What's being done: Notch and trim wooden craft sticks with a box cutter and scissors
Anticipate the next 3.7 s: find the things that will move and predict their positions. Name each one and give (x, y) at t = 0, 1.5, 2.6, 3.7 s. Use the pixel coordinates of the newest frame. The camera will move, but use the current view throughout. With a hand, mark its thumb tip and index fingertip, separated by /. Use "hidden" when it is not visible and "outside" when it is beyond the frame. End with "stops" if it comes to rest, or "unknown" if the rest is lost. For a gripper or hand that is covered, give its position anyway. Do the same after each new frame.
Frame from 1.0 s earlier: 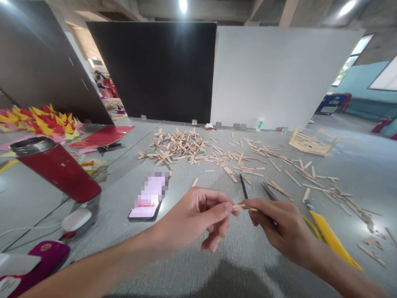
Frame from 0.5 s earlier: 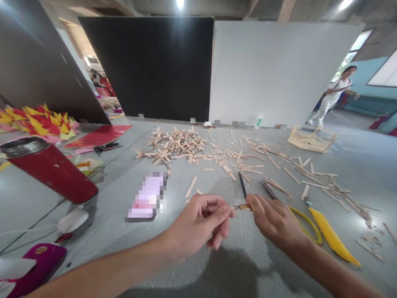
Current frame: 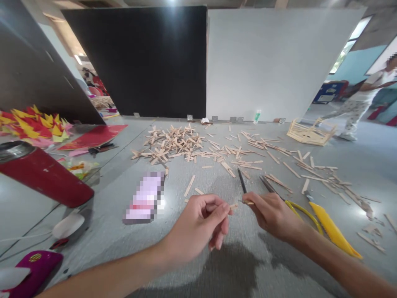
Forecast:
slim yellow box cutter: (249, 203) (252, 196) (257, 211) (264, 221)
notched wooden craft stick: (233, 207) (230, 202) (234, 223) (240, 220)
left hand: (239, 201)/(226, 225) (240, 205)/(232, 210) (238, 208)/(239, 218) (244, 221)/(239, 229)
right hand: (249, 203)/(244, 206) (235, 205)/(233, 214) (231, 214)/(231, 221) (238, 224)/(241, 249)

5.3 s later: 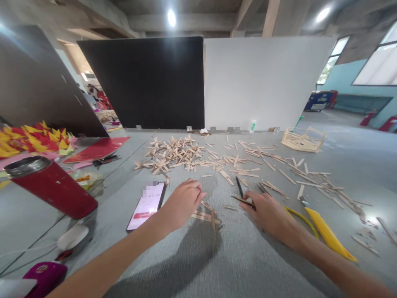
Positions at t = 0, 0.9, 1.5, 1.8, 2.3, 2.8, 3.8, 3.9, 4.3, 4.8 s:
slim yellow box cutter: (246, 202) (228, 227) (238, 211) (237, 209) (240, 206) (241, 208) (263, 207) (261, 208) hidden hidden
wooden craft stick with marked slot: (203, 218) (203, 218) (203, 218) (217, 222) (206, 186) hidden hidden hidden (212, 238) (211, 227)
left hand: (201, 193)/(200, 206) (200, 209)/(200, 201) (203, 212)/(207, 217) (212, 219)/(212, 223) (220, 195)/(223, 190) (221, 202)/(223, 189) unknown
right hand: (242, 202)/(244, 205) (231, 231)/(222, 230) (239, 213)/(241, 220) (240, 212)/(242, 220) (242, 209)/(243, 218) (242, 209)/(243, 218) (268, 206)/(262, 189) (268, 206)/(261, 189) (263, 250)/(230, 232) (260, 259)/(229, 240)

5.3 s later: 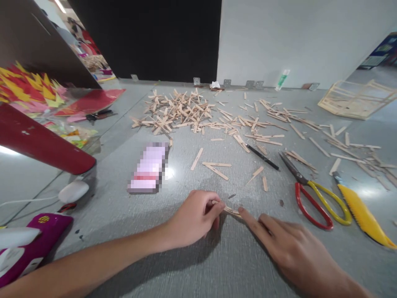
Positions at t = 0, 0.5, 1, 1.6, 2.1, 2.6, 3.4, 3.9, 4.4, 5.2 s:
left hand: (226, 202)/(221, 221) (229, 206)/(225, 213) (231, 209)/(228, 213) (227, 205)/(224, 217) (227, 206)/(223, 219) (227, 204)/(223, 217) (228, 205)/(223, 214) (226, 203)/(218, 217) stops
right hand: (275, 234)/(241, 211) (285, 235)/(248, 209) (282, 236)/(244, 210) (280, 234)/(244, 210) (272, 236)/(241, 207) (283, 238)/(243, 211) (274, 227)/(242, 207) (271, 226)/(240, 208) (274, 233)/(241, 209) (277, 225)/(240, 207)

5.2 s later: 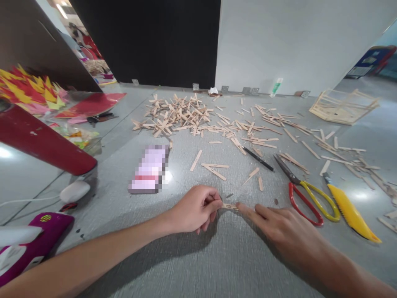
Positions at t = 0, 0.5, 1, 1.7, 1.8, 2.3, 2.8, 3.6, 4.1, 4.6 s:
slim yellow box cutter: (242, 210) (251, 217) (248, 213) (243, 208) (247, 208) (238, 209) (237, 207) (235, 208) (231, 207) (230, 204)
left hand: (223, 202)/(217, 214) (225, 202)/(218, 216) (222, 200)/(217, 213) (219, 199)/(215, 215) (220, 200)/(215, 215) (220, 203)/(213, 219) (218, 204)/(210, 219) (218, 206)/(212, 219) (217, 206)/(212, 220) (216, 205)/(212, 222)
right hand: (272, 222)/(237, 206) (271, 232)/(240, 208) (264, 218)/(235, 200) (284, 222)/(248, 205) (288, 223)/(253, 210) (263, 215)/(249, 214) (258, 211)/(249, 213) (256, 214)/(245, 216) (252, 208)/(242, 209) (250, 201)/(242, 206)

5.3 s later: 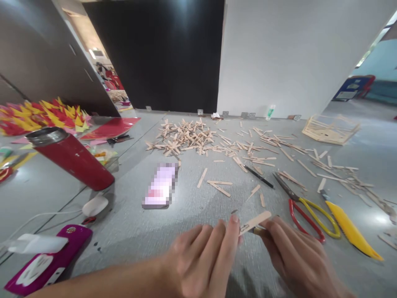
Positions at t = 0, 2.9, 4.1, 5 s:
slim yellow box cutter: (261, 231) (247, 233) (261, 212) (257, 214)
wooden craft stick with marked slot: (253, 223) (243, 207) (235, 195) (233, 198)
left hand: (229, 235)/(239, 231) (222, 219)/(217, 239) (240, 205)/(233, 213) (229, 206)/(228, 186)
right hand: (266, 233)/(257, 232) (235, 238)/(239, 262) (261, 220)/(269, 240) (258, 218)/(270, 248)

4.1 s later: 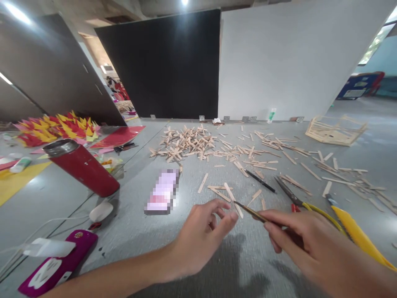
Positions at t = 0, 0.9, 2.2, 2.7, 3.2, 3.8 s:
slim yellow box cutter: (259, 217) (254, 219) hidden (241, 233) (246, 228) (251, 222)
wooden craft stick with marked slot: (233, 200) (230, 204) (235, 212) (235, 211) (239, 213) (235, 208)
left hand: (236, 210)/(231, 219) (227, 211)/(226, 191) (232, 225)/(223, 240) (233, 227)/(223, 241) (235, 228)/(225, 242) (232, 216)/(233, 235)

